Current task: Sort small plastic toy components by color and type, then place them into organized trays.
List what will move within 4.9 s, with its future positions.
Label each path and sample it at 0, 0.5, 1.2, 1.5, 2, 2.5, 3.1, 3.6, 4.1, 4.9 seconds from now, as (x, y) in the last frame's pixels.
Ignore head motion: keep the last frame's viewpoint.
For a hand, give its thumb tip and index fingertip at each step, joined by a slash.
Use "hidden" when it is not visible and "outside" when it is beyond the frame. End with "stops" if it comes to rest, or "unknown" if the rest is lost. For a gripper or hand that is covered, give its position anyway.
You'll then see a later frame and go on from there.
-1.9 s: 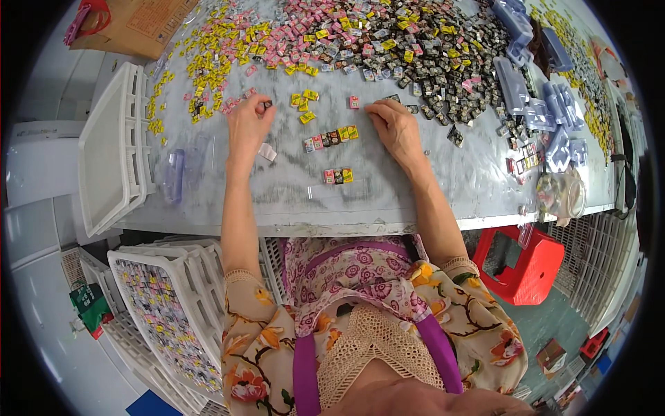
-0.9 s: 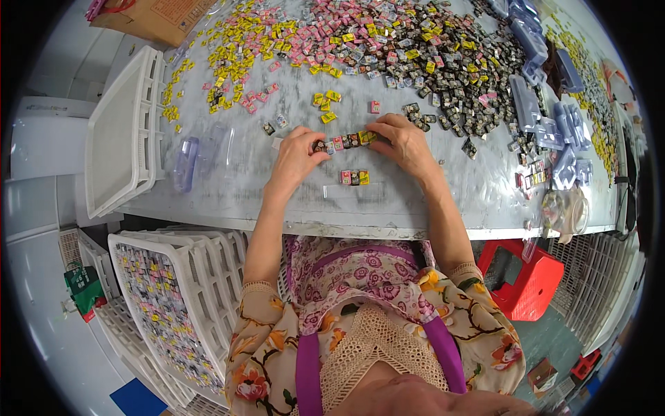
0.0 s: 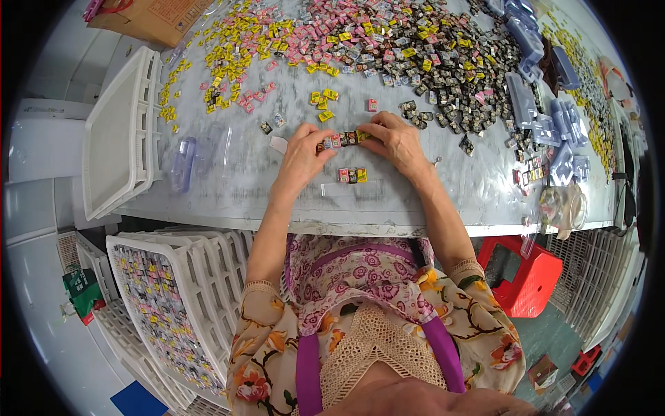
small black toy piece: (320, 146) (323, 158) (326, 176) (328, 184) hidden hidden hidden (328, 175) hidden hidden
row of grey, pink, black and yellow toy pieces: (346, 138) (347, 163) (355, 184) (354, 180) (355, 177) (355, 171) (355, 171) (355, 171) (357, 172) (361, 169)
clear blister tray with colored toy pieces: (352, 181) (352, 181) (354, 175) (353, 172) (353, 169) (353, 163) stops
left hand: (331, 152)/(331, 134) (330, 172)/(330, 157) (338, 193)/(336, 177) (338, 193)/(333, 175) (333, 191)/(331, 175) (333, 185)/(329, 175) (329, 184)/(328, 175) (333, 184)/(330, 176) (343, 180)/(341, 171) (352, 178)/(357, 168)
right hand: (366, 143)/(363, 129) (370, 167)/(365, 151) (375, 192)/(371, 176) (375, 185)/(376, 172) (385, 178)/(379, 169) (387, 173)/(380, 166) (383, 171)/(382, 164) (381, 176)/(382, 166) (375, 174)/(375, 164) (379, 173)/(378, 161)

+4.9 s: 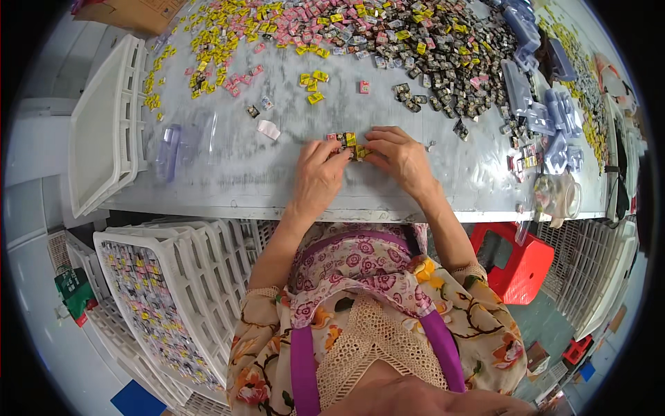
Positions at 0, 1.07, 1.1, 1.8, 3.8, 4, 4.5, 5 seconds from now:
row of grey, pink, black and yellow toy pieces: (352, 153) (353, 153) (355, 153) (338, 162) hidden hidden hidden hidden
clear blister tray with colored toy pieces: (346, 145) (349, 145) (350, 145) (333, 154) hidden hidden hidden hidden
clear plastic blister tray: (204, 132) (204, 132) (204, 132) (204, 132) (204, 132) (204, 132) (195, 124) (186, 127)
left hand: (343, 163)/(348, 152) (334, 173)/(336, 148) (339, 176)/(342, 150) (308, 164)/(301, 143) (159, 341)/(157, 339) (118, 294)/(110, 287) (203, 141)/(201, 139) (190, 138)/(190, 136)
right hand: (370, 157)/(370, 145) (372, 168)/(371, 137) (371, 168)/(370, 136) (362, 172)/(357, 141) (327, 155)/(321, 148) (319, 162)/(313, 156) (311, 174)/(301, 167) (317, 169)/(308, 163)

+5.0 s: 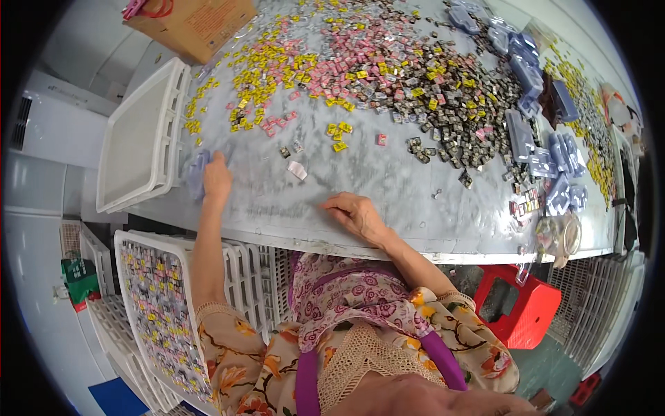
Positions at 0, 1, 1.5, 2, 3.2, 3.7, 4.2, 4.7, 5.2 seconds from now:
clear plastic blister tray: (220, 156) (310, 194) (337, 207) stops
small black toy piece: (285, 153) (285, 153) (285, 153) hidden (283, 150) (310, 159) (350, 163) (343, 160) (349, 169)
small pink toy piece: (381, 139) (381, 139) (381, 139) (381, 139) (381, 139) (381, 139) (381, 139) (381, 139) (356, 169)
small grey toy piece: hidden hidden hidden (382, 142) (370, 162) (368, 163) (368, 161) (368, 159) (364, 166)
left hand: (222, 167)/(222, 165) (309, 203)/(312, 195) (359, 111)/(366, 108) (322, 106)/(325, 100) (283, 157)/(278, 141) (307, 164)/(305, 150) (345, 174)/(348, 156) (344, 170)/(341, 157) (349, 177)/(345, 160)
right hand: (335, 210)/(328, 204) (387, 119)/(380, 110) (384, 123)/(382, 117) (381, 152)/(379, 134) (373, 178)/(371, 152) (371, 172)/(371, 156) (355, 174)/(354, 159) (367, 168)/(364, 149) (369, 173)/(366, 159)

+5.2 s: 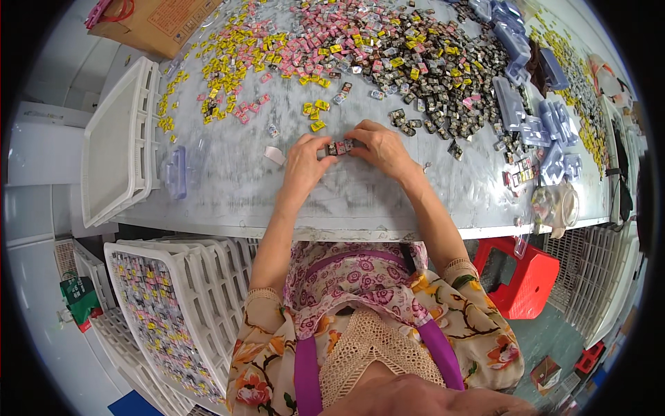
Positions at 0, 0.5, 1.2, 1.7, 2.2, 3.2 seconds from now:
clear plastic blister tray: (328, 190) (333, 186) (337, 181) (336, 181) (343, 181) (343, 181)
small black toy piece: (331, 149) (331, 171) (332, 177) stops
small pink toy piece: (340, 148) (340, 171) (340, 174) stops
small grey toy piece: (348, 145) (348, 170) stops
small black toy piece: hidden hidden hidden (411, 131) (371, 143) (366, 136)
left hand: (333, 157)/(327, 140) (335, 177)/(332, 162) (335, 185)/(333, 168) (332, 193)/(331, 169) (345, 155)/(343, 136) (337, 74)/(337, 66)
right hand: (353, 151)/(349, 137) (354, 176)/(349, 162) (352, 183)/(348, 169) (410, 140)/(414, 127) (375, 151)/(377, 140) (374, 117)/(368, 106)

